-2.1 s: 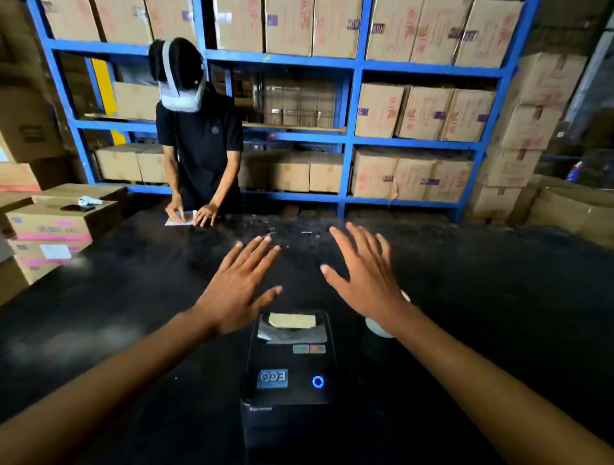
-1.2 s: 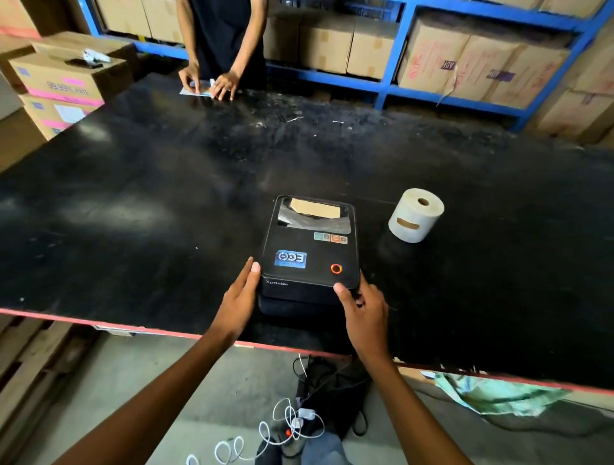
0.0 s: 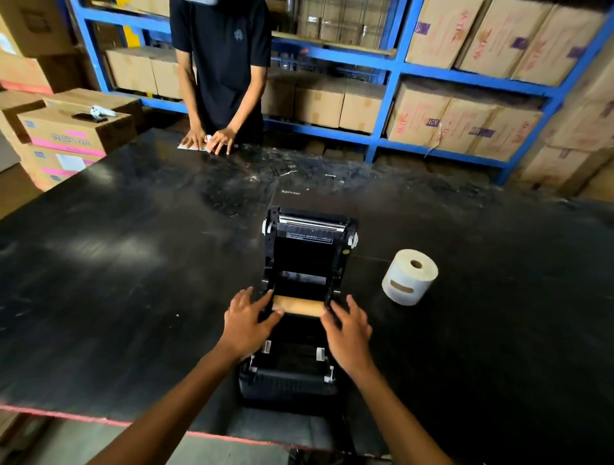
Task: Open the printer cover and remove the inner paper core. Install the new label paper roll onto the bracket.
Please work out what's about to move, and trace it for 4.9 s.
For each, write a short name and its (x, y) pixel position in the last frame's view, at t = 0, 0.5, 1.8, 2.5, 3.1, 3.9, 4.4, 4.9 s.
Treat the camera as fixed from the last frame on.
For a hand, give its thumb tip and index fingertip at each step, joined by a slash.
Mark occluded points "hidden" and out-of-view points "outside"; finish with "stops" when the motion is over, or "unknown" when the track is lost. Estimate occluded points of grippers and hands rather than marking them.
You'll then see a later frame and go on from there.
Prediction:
brown cardboard core: (298, 307) (361, 296) (415, 325) (421, 343) stops
white label paper roll: (410, 277) (410, 277) (410, 277) (410, 277) (410, 274) (455, 304) (457, 310) (429, 310)
black roll spindle: (325, 310) (395, 298) (460, 336) (426, 364) stops
black spindle end plate: (272, 303) (332, 289) (393, 313) (404, 320) (399, 315) hidden hidden hidden
brown tape strip: (401, 287) (401, 287) (401, 287) (401, 287) (408, 286) (474, 305) (522, 344) (484, 383)
left hand: (277, 310)/(268, 289) (333, 300)/(334, 276) (400, 323)/(399, 316) (401, 318)/(398, 313) (393, 267)/(392, 280) (460, 288)/(448, 302) (459, 292)/(452, 307) (428, 293)/(421, 306)
right hand: (321, 312)/(329, 302) (383, 306)/(392, 291) (482, 337)/(478, 334) (449, 336)/(452, 333) (412, 281)/(415, 265) (472, 297)/(469, 287) (510, 330)/(510, 331) (471, 376)/(476, 372)

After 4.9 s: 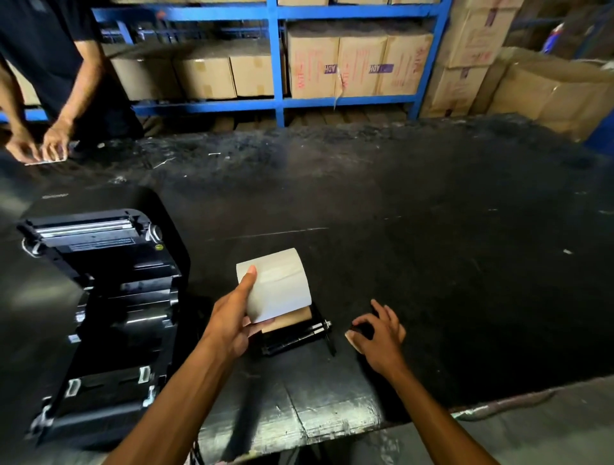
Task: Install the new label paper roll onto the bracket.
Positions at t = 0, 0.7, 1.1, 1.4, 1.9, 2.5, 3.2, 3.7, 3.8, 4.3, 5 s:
white label paper roll: (274, 285) (252, 282) (263, 273) (259, 266) (270, 273) (291, 248) (313, 250) (300, 259) (294, 260) (261, 275) (107, 310)
black roll spindle: (297, 337) (319, 309) (326, 256) (322, 250) (306, 261) (246, 249) (279, 247) (264, 257) (257, 259) hidden hidden
black spindle end plate: hidden hidden hidden hidden hidden hidden (261, 297) (249, 250) (244, 252) (217, 272) hidden
left hand: (258, 269)/(265, 283) (226, 270)/(232, 281) (235, 263)/(243, 274) (231, 257)/(238, 267) (250, 258)/(256, 269) (273, 228)/(270, 248) (258, 305)/(253, 290) (257, 272)/(254, 261) (252, 275)/(245, 257) (225, 295)/(215, 268) (54, 304)/(67, 323)
right hand: (348, 334)/(354, 329) (339, 286)/(342, 279) (358, 247)/(362, 242) (348, 247)/(357, 236) (308, 267)/(306, 245) (304, 236)/(313, 218) (329, 234)/(319, 239) (314, 240)/(307, 242) (309, 242)/(301, 242) (274, 255)/(270, 251) (124, 289)/(134, 270)

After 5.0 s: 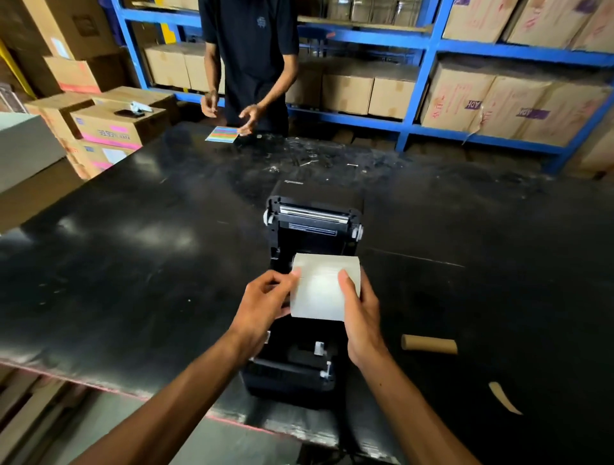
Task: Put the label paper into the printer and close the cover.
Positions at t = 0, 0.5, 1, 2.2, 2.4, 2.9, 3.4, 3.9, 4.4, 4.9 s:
white label paper roll: (324, 287) (301, 276) (301, 293) (303, 298) stops
left hand: (300, 270)/(301, 288) (280, 279)/(285, 280) (282, 294)/(279, 284) (281, 310)/(274, 294) (278, 307)/(272, 307) (275, 309)/(272, 314) (274, 314)/(271, 318) (273, 323)/(270, 329) (271, 327)/(267, 335) (270, 323)/(270, 330)
right hand: (339, 274)/(342, 260) (307, 265)/(327, 248) (311, 291)/(330, 276) (309, 308)/(332, 285) (309, 311)/(332, 287) (310, 318)/(329, 316) (320, 326)/(321, 331) (317, 333)/(314, 339) stops

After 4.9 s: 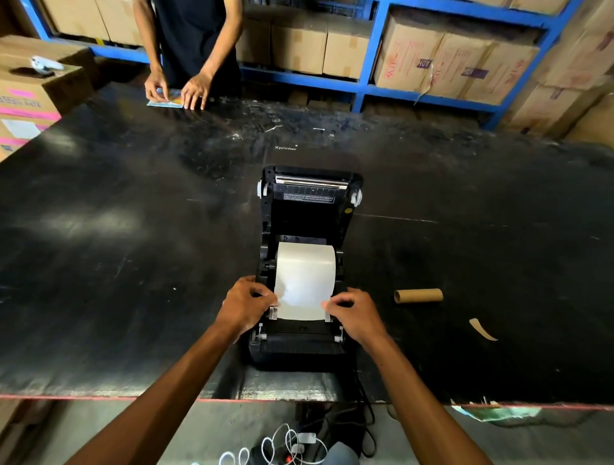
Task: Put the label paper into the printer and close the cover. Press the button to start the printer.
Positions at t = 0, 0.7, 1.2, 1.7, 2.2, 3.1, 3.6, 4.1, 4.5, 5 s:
black label printer cover: (310, 190) (310, 190) (310, 190) (310, 190) (310, 190) (306, 189) (307, 222) (304, 282) stops
white label paper roll: (305, 271) (303, 273) (304, 274) (306, 277) (304, 280) (300, 380) stops
left hand: (276, 298)/(277, 306) (276, 294)/(277, 302) (276, 297)/(276, 307) (279, 347)/(287, 335) (274, 389)/(282, 391) (225, 309)/(249, 342) (216, 306)/(245, 332) (248, 304)/(246, 307) (253, 313)/(245, 315) (250, 313)/(255, 333)
right hand: (320, 303)/(323, 309) (321, 302)/(319, 308) (308, 342)/(315, 325) (317, 336)/(318, 343) (312, 393)/(315, 396) (335, 173)/(344, 145) (341, 241)/(350, 235) (320, 348)/(346, 286) (330, 331)/(347, 298) (332, 333)/(337, 303)

